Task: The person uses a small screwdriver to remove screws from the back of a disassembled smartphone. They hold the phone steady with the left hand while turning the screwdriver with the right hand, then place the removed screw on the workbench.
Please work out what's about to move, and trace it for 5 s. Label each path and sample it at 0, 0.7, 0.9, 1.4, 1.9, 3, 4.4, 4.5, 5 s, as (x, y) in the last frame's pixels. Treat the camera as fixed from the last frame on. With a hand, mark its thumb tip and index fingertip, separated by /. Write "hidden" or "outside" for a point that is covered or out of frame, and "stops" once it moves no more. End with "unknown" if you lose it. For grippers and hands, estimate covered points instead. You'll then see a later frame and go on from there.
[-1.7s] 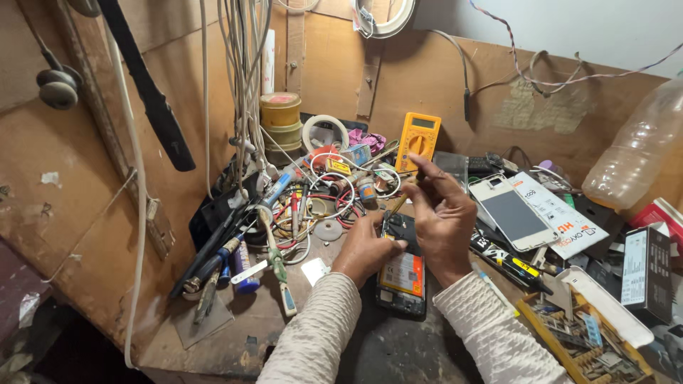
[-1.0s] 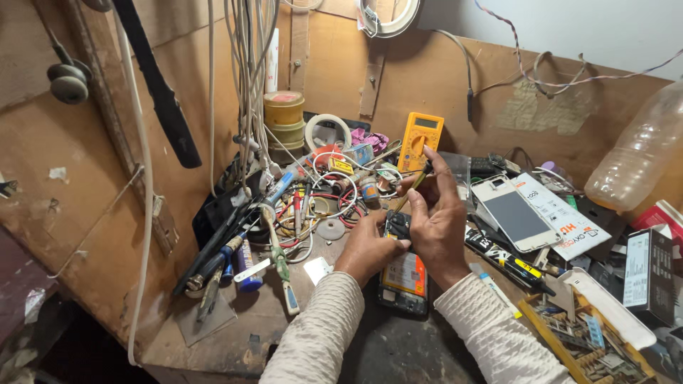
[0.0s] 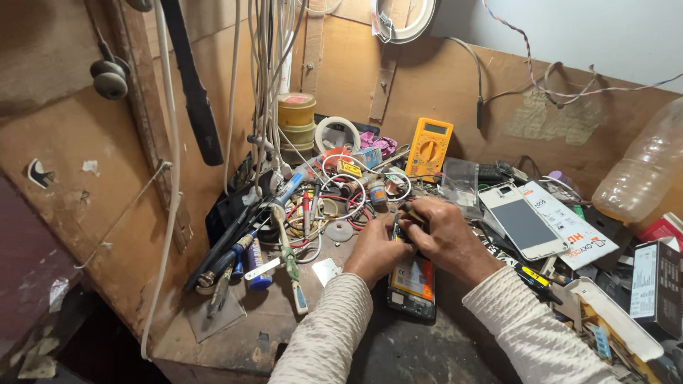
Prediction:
opened black smartphone with orange battery: (412, 271) (411, 271) (411, 273) (410, 270) (408, 266) (404, 278) (406, 285) stops
small yellowish screwdriver: (412, 217) (402, 216) (402, 215) (420, 213) (459, 252) (457, 202) (445, 210) stops
left hand: (413, 247)/(414, 227) (408, 248)/(408, 235) (409, 246)/(412, 233) (411, 249)/(412, 229) (411, 250)/(400, 208) (404, 245)/(400, 227) (401, 249)/(402, 232) stops
right hand: (404, 224)/(410, 219) (403, 225)/(405, 214) (402, 225)/(405, 213) (410, 219)/(417, 212) (447, 257)/(448, 244) (460, 192)/(471, 181) (439, 209)/(468, 176) (434, 210)/(463, 175) (425, 215)/(458, 175)

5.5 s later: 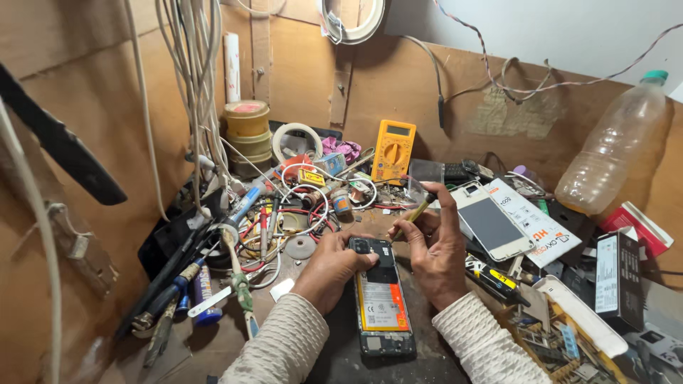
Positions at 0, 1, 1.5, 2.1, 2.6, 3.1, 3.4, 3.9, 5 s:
small yellowish screwdriver: (415, 213) (415, 214) (412, 215) (410, 213) (412, 213) (412, 218) (415, 215) (425, 211) (398, 235)
left hand: (374, 258)/(375, 242) (370, 259)/(374, 243) (371, 258)/(374, 244) (373, 276)/(375, 241) stops
right hand: (399, 221)/(424, 181) (397, 223)/(427, 180) (401, 207)/(421, 176) (410, 212)/(427, 177) (403, 210)/(421, 177) (418, 206)/(431, 175) (416, 206)/(435, 170) (429, 206)/(461, 167) (393, 242)/(402, 233)

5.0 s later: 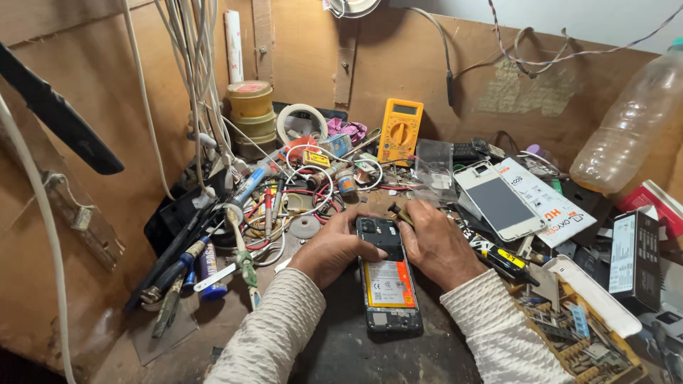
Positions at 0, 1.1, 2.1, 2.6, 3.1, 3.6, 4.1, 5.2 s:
small yellowish screwdriver: (406, 218) (422, 216) (424, 225) (442, 193) (426, 193) (419, 191) (418, 189) (414, 182)
left hand: (379, 258)/(385, 223) (379, 258)/(384, 221) (379, 257)/(386, 224) (382, 235)/(389, 225) (382, 238)/(385, 225) (382, 238)/(386, 219) (382, 236)/(384, 217) (379, 224)/(389, 214)
right hand: (400, 225)/(409, 216) (408, 218)/(419, 214) (412, 234)/(420, 225) (433, 197)/(425, 186) (422, 187)/(435, 165) (410, 190)/(434, 155) (409, 188)/(436, 153) (401, 187)/(429, 145)

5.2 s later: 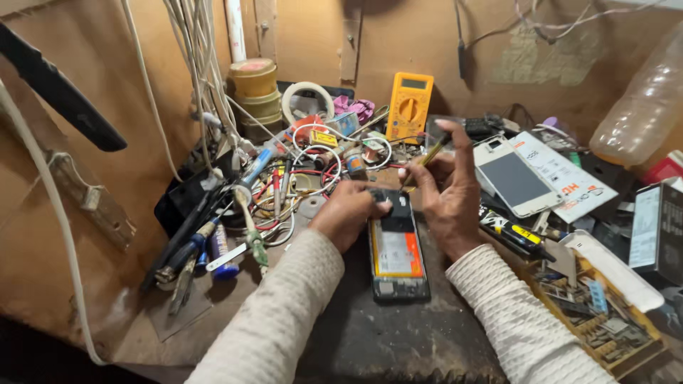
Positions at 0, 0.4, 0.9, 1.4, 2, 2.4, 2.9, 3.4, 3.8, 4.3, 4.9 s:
small yellowish screwdriver: (424, 161) (423, 158) (426, 161) (423, 165) (425, 163) (425, 170) (425, 163) (424, 163) (450, 159) (423, 187) (415, 188)
right hand: (411, 166)/(439, 122) (399, 169)/(435, 122) (409, 161)/(433, 122) (419, 164)/(438, 124) (412, 164)/(433, 127) (417, 159)/(437, 124) (421, 168)/(441, 127) (406, 170)/(443, 121) (452, 154)/(487, 115) (406, 195)/(413, 190) (408, 195)/(411, 190)

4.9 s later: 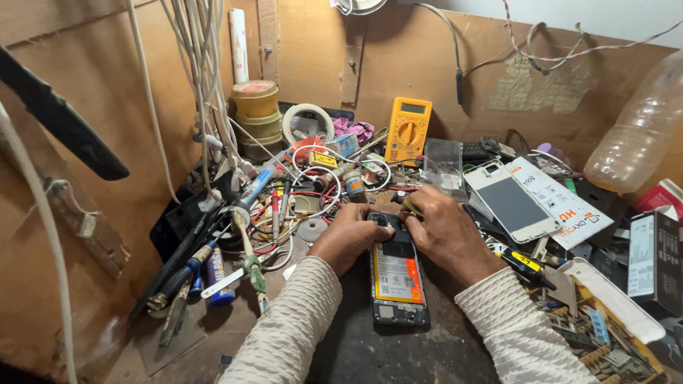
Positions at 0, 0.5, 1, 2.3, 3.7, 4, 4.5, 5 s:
small yellowish screwdriver: (413, 209) (410, 210) (403, 211) (409, 210) (448, 186) (436, 191) (430, 193) (430, 193)
right hand: (405, 216)/(408, 211) (406, 220)/(412, 211) (404, 221)/(413, 210) (407, 216)/(405, 206) (439, 180)/(443, 174) (424, 191)/(458, 156) (421, 193)/(448, 159) (419, 192)/(446, 152)

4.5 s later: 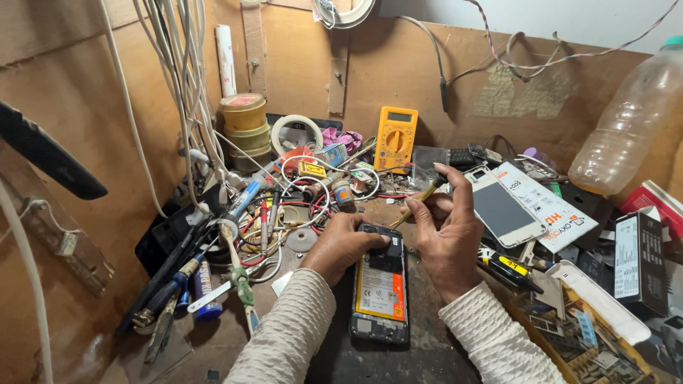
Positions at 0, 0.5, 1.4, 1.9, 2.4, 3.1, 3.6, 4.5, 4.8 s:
small yellowish screwdriver: (419, 199) (419, 200) (434, 191) (418, 221) (412, 223) (408, 226) (417, 223) stops
right hand: (411, 200)/(436, 166) (409, 199)/(434, 159) (431, 191)/(461, 152) (400, 230)/(407, 221) (401, 229)/(401, 216) (405, 235)/(411, 224) stops

